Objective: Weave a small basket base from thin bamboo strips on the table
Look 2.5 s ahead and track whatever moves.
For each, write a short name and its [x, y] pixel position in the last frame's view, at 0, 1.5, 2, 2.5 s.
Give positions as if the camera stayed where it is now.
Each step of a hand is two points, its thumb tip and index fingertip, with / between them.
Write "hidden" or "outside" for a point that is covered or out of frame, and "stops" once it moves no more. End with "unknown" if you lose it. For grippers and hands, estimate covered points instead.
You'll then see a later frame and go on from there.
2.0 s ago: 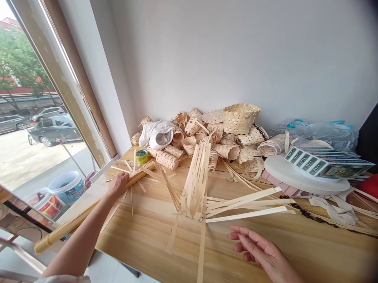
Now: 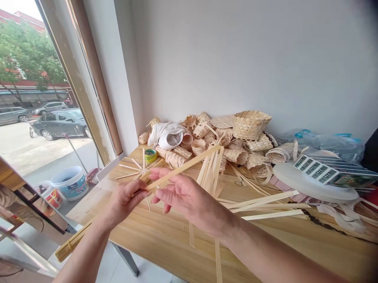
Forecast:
woven bamboo basket base with loose spokes: [208, 189] [208, 189] [220, 201] [226, 200]
single long bamboo strip: [162, 180] hidden outside outside
left hand: [148, 189]/[145, 193] [175, 186]/[173, 178] [182, 182]/[182, 179] [192, 178]/[188, 175]

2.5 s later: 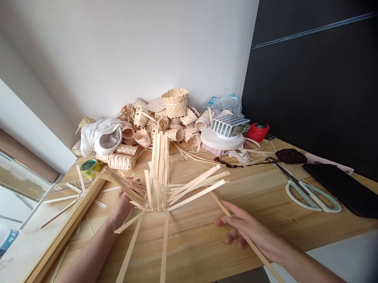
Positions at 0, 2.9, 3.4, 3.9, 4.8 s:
woven bamboo basket base with loose spokes: [157, 200] [171, 215] [168, 219] [172, 221] [168, 226]
single long bamboo strip: [247, 239] hidden hidden [221, 210] hidden
left hand: [134, 183]/[132, 178] [168, 190]/[169, 189] [167, 190]/[165, 190] unknown

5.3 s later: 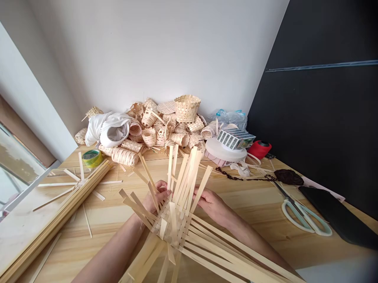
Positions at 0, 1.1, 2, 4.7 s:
woven bamboo basket base with loose spokes: [172, 225] [174, 226] [171, 225] [176, 215]
single long bamboo strip: hidden [305, 269] [264, 234] [229, 163]
left hand: [172, 191]/[166, 190] [174, 191]/[172, 192] [170, 186]/[174, 189] [177, 172]/[183, 171]
right hand: [189, 194]/[179, 195] [198, 197]/[192, 204] [205, 206]/[203, 208] [227, 153]/[223, 152]

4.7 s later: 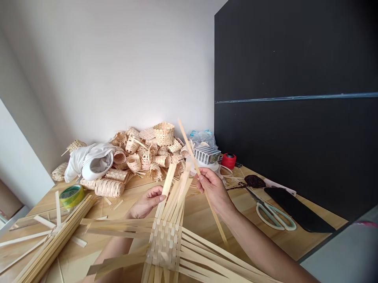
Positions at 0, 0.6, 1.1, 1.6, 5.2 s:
single long bamboo strip: [202, 181] [194, 173] [168, 198] [160, 194] [218, 177]
left hand: [161, 197]/[167, 194] [167, 198]/[172, 198] [161, 188]/[164, 184] [162, 188]/[167, 185] unknown
right hand: [198, 173]/[196, 171] [198, 178]/[193, 175] [190, 206]/[182, 204] [179, 211]/[159, 198] [187, 183]/[184, 183]

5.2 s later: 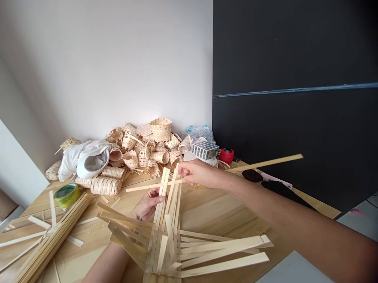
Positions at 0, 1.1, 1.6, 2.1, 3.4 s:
single long bamboo strip: [216, 172] hidden [186, 174] [204, 171] [203, 180]

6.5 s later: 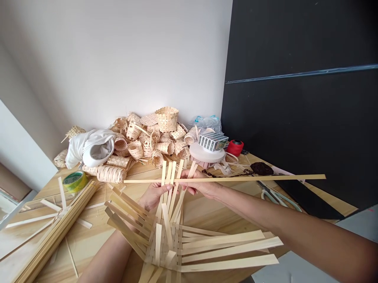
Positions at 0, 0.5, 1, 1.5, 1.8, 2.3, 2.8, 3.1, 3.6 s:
single long bamboo strip: [221, 179] [223, 175] [210, 174] [205, 172] [202, 170] [202, 170] [207, 170] [194, 169] [197, 170]
right hand: [177, 182]/[178, 183] [176, 181]/[176, 183] [180, 182]/[182, 181] [187, 185]/[188, 185] [194, 190]/[194, 189] [197, 192]/[194, 193] [189, 190]/[189, 192] [181, 183]/[181, 187] [175, 185]/[178, 189]

